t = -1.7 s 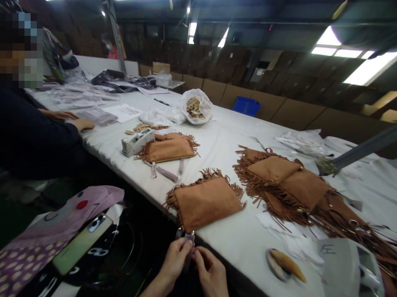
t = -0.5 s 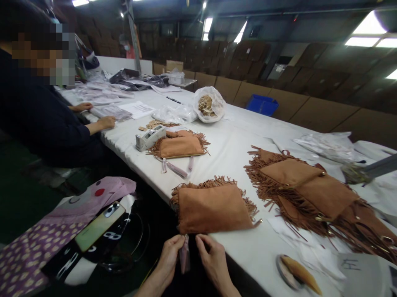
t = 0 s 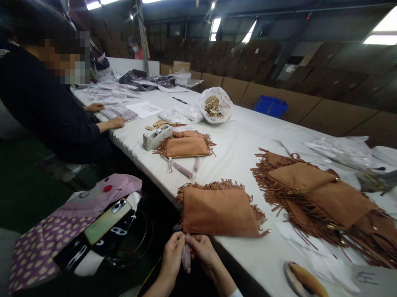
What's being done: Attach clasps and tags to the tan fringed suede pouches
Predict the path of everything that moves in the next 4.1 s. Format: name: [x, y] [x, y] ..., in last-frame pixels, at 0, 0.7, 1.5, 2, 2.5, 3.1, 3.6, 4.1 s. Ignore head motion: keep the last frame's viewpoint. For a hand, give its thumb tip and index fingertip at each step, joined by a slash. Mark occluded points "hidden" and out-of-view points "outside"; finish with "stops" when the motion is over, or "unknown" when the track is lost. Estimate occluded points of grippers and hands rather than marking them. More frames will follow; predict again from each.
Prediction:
tan fringed suede pouch: [218, 211] [218, 211] [217, 210] [217, 211] [219, 210] [220, 209] [221, 210] [230, 211]
small clear plastic sleeve: [186, 256] [181, 247] [184, 241] [183, 240] [178, 249] [187, 239] [189, 237] [196, 223]
left hand: [184, 233]/[186, 236] [185, 236]/[187, 244] [185, 243]/[190, 236] [178, 248]/[188, 234] [163, 257]/[168, 237] [190, 233]/[188, 248] [191, 232]/[187, 247] [199, 219]/[197, 231]
right hand: [186, 234]/[190, 248] [184, 232]/[189, 245] [187, 234]/[188, 245] [184, 231]/[187, 243] [185, 230]/[188, 244] [189, 229]/[190, 247] [204, 198]/[209, 188] [225, 194]/[224, 194]

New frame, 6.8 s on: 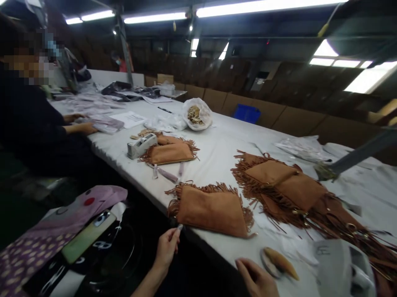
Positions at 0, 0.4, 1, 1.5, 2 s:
right hand: [227, 255]/[225, 258] [182, 224]/[182, 233] [180, 223]/[185, 235] [181, 224]/[186, 235] [183, 224]/[189, 239]

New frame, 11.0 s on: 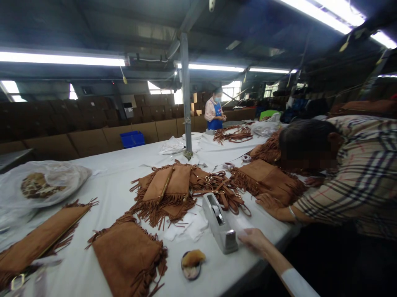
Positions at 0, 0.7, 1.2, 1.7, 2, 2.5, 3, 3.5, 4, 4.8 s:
long translucent plastic sleeve: [244, 228] outside outside outside [161, 276] [151, 279] [147, 281] [159, 265] [143, 271] [142, 250]
right hand: [238, 234]/[242, 235] outside/[164, 278] outside outside [157, 273]/[161, 273] [149, 273]/[151, 277] [135, 294]/outside [136, 290]/[140, 285] outside outside

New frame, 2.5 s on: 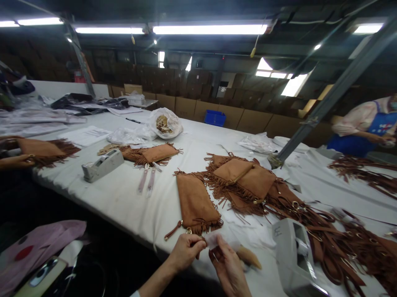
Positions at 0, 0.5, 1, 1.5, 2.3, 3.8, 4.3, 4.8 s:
tan fringed suede pouch: [197, 202] [197, 202] [197, 202] [197, 202] [197, 202] [195, 201] [191, 203] [187, 205]
long translucent plastic sleeve: [217, 240] [214, 238] [227, 238] [211, 229] [214, 214] [208, 212] [171, 263] [134, 284]
left hand: [206, 241]/[201, 256] [203, 247]/[200, 221] [193, 247]/[199, 244] [196, 246]/[198, 222] [190, 237]/[199, 222] [185, 229]/[192, 215] [167, 233]/[170, 247] [160, 242]/[158, 252]
right hand: [219, 236]/[216, 239] [208, 239]/[204, 244] [210, 237]/[209, 235] [195, 235]/[197, 235] [193, 233]/[191, 233] [188, 230]/[192, 221] [169, 248]/[165, 249] [164, 276]/[157, 269]

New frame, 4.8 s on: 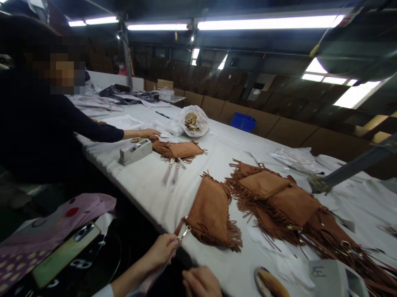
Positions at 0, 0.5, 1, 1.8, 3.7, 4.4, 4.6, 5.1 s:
long translucent plastic sleeve: [155, 275] [166, 270] [174, 266] [178, 265] [166, 265] [161, 268] [159, 269] [163, 267]
left hand: [182, 241]/[178, 250] [183, 249]/[177, 251] [189, 239]/[185, 247] [190, 224]/[190, 238] unknown
right hand: [185, 278]/[178, 269] [193, 229]/[189, 224] [194, 230]/[188, 230] [192, 228]/[191, 234] [177, 231]/[182, 240] [183, 225]/[186, 233] [193, 221]/[193, 225] [180, 225]/[181, 238]

